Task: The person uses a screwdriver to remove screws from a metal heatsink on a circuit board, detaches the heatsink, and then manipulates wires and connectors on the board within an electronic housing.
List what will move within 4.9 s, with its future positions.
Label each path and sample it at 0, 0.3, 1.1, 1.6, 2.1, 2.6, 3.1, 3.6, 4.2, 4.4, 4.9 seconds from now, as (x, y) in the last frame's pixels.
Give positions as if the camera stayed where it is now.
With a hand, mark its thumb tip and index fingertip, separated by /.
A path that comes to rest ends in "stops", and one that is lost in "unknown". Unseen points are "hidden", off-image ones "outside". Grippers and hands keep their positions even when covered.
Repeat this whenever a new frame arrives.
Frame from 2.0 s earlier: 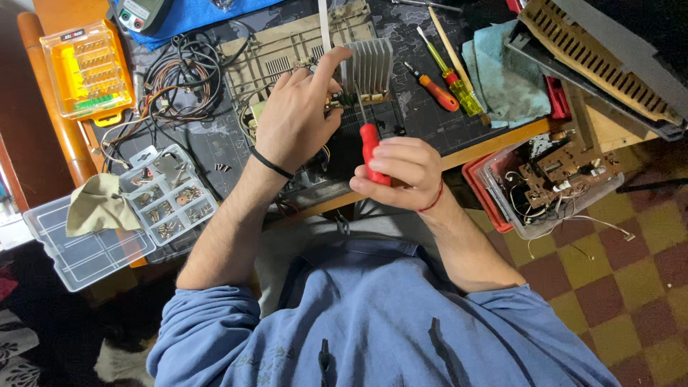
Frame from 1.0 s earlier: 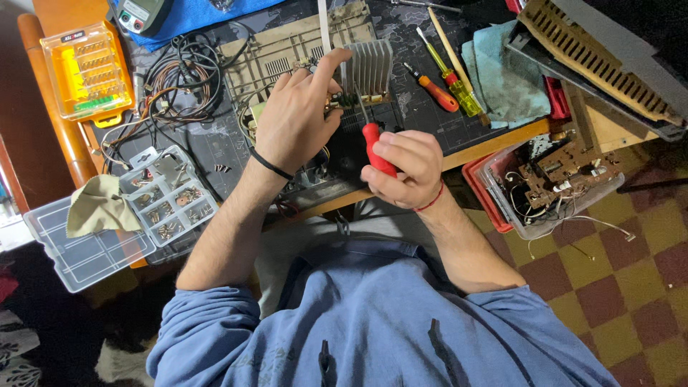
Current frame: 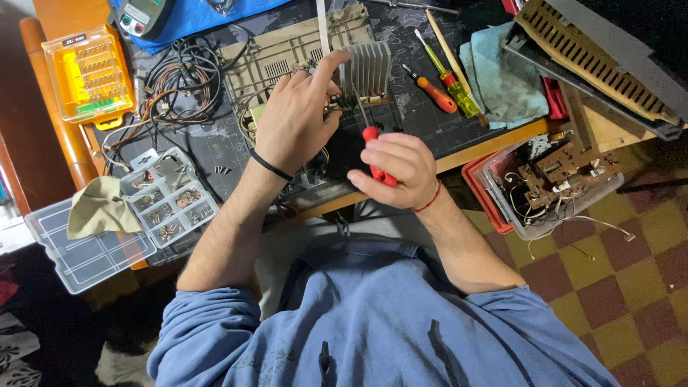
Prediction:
right hand: (350, 168)/(353, 172) (351, 182)/(350, 181) (357, 175)/(357, 177) (355, 171)/(361, 174) (358, 184)/(363, 162) (352, 185)/(352, 186) (358, 177)/(359, 181) (359, 168)/(349, 182) (353, 177)/(353, 183) (359, 178)/(356, 186) (360, 177)/(357, 182)

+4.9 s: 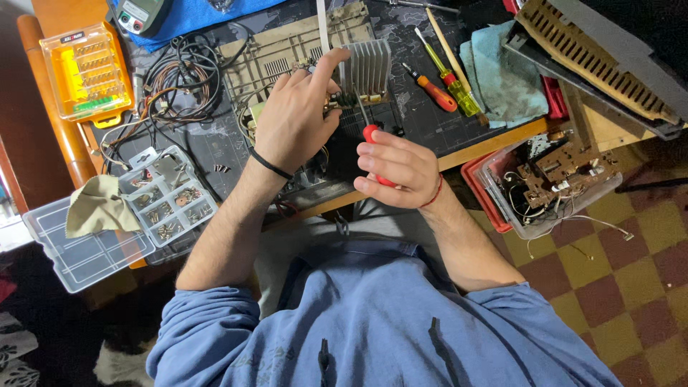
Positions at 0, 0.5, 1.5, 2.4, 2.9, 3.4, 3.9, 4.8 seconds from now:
red-handled screwdriver: (371, 133) (379, 141) (422, 123) (433, 106) (416, 109) stops
left hand: (330, 114)/(345, 58) (331, 114)/(346, 59) (357, 107)/(350, 82) (354, 92)/(346, 95) (419, 136)/(422, 128) (424, 138)/(422, 131) (361, 99)/(360, 83) (350, 116)/(352, 48)
right hand: (361, 176)/(358, 181) (374, 184)/(377, 194) (443, 149)/(469, 152) (432, 134)/(447, 141) (428, 137)/(436, 124) (434, 129)/(433, 126) (431, 108)/(438, 111) (387, 107)/(398, 101)

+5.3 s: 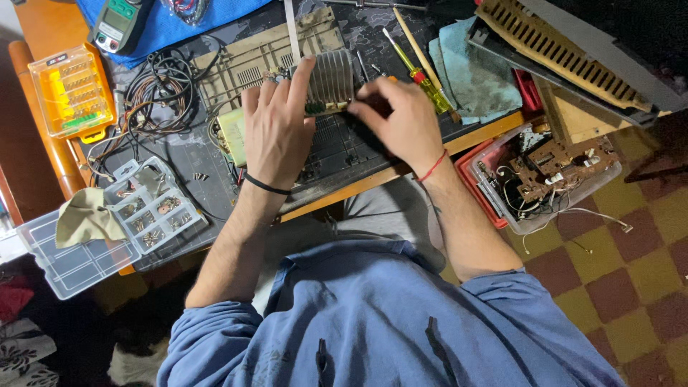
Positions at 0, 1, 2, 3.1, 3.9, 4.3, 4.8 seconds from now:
finned metal heatsink: (330, 77) (360, 58) (328, 142) stops
brown circuit board with ribbon cable: (310, 97) (311, 85) (303, 85) (302, 75) (269, 107) (272, 110) (264, 118)
left hand: (296, 120)/(306, 59) (318, 129)/(292, 52) (285, 118)/(266, 66) (300, 123)/(283, 48) (243, 154)/(247, 61) (274, 164)/(233, 91) (263, 160)/(266, 158)
right hand: (348, 107)/(360, 96) (375, 68)/(379, 51) (348, 137)/(342, 103) (341, 93)/(340, 83) (295, 169)/(297, 157) (293, 172)/(296, 159) (280, 181)/(273, 168)

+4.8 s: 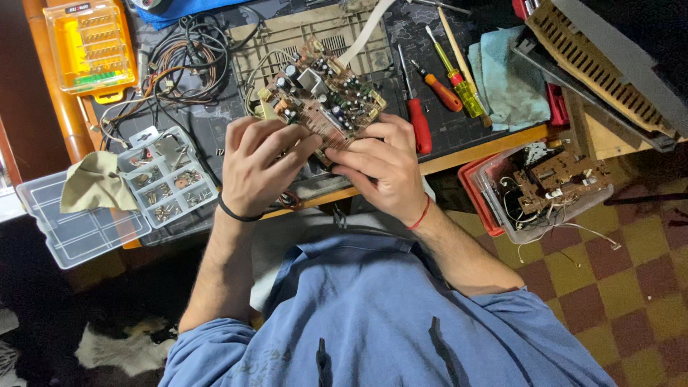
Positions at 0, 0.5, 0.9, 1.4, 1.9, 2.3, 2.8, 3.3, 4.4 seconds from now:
red-handled screwdriver: (413, 102) (413, 102) (413, 102) (413, 102) (413, 102) (421, 104) (432, 101) (469, 117) (427, 111)
brown circuit board with ribbon cable: (323, 101) (311, 112) (309, 112) (309, 112) (314, 110) (313, 109) (315, 108) (312, 110) (310, 112)
left hand: (310, 144)/(317, 142) (282, 146)/(294, 139) (309, 164)/(305, 152) (324, 168)/(312, 173) (328, 164)/(321, 151) (335, 163)/(329, 144) (340, 162)/(332, 147) (337, 152)/(328, 138) (341, 145)/(328, 133)
right hand: (333, 167)/(327, 154) (360, 148)/(360, 140) (355, 140)/(361, 132) (356, 147)/(359, 136) (427, 108)/(431, 101) (410, 132)/(427, 107) (435, 124)/(444, 106) (503, 140)/(507, 116) (483, 91)/(464, 87)

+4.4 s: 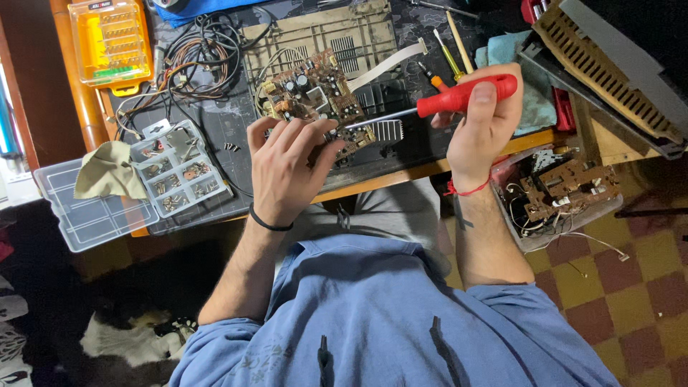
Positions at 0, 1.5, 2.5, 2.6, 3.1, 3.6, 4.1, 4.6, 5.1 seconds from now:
left hand: (344, 139)/(333, 126) (340, 124)/(337, 124) (382, 146)/(383, 142) (402, 157)/(405, 152) (432, 133)/(440, 126) (408, 136)/(409, 131) (355, 139)/(349, 140) (341, 142)/(337, 130) (338, 130)/(338, 128)
right hand: (485, 86)/(467, 84) (426, 124)/(444, 125) (457, 111)/(457, 106) (453, 114)/(452, 110) (440, 109)/(441, 110) (416, 128)/(420, 122) (364, 133)/(357, 135) (350, 132)/(349, 127) (348, 128)/(344, 120)

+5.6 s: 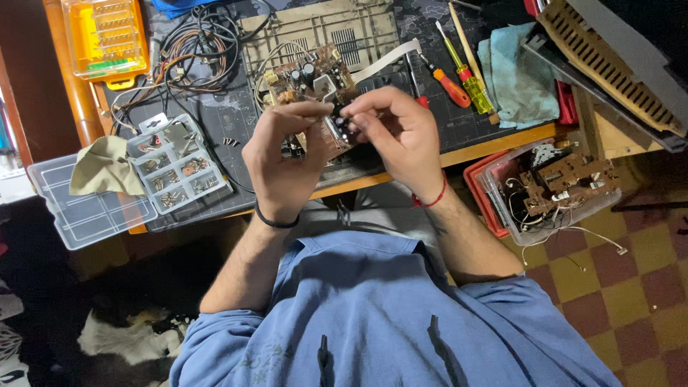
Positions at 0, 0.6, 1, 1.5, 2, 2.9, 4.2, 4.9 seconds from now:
left hand: (313, 121)/(317, 132) (333, 140)/(337, 133) (333, 138)/(335, 136) (332, 144)/(331, 146) (333, 137)/(330, 138) (332, 141)/(330, 145) (331, 140)/(330, 138) (329, 139)/(329, 139)
right hand: (353, 113)/(348, 108) (346, 135)/(347, 127) (347, 135)/(349, 126) (348, 143)/(353, 124) (345, 147)/(349, 129) (334, 153)/(348, 133) (334, 143)/(341, 130) (341, 132)/(345, 132)

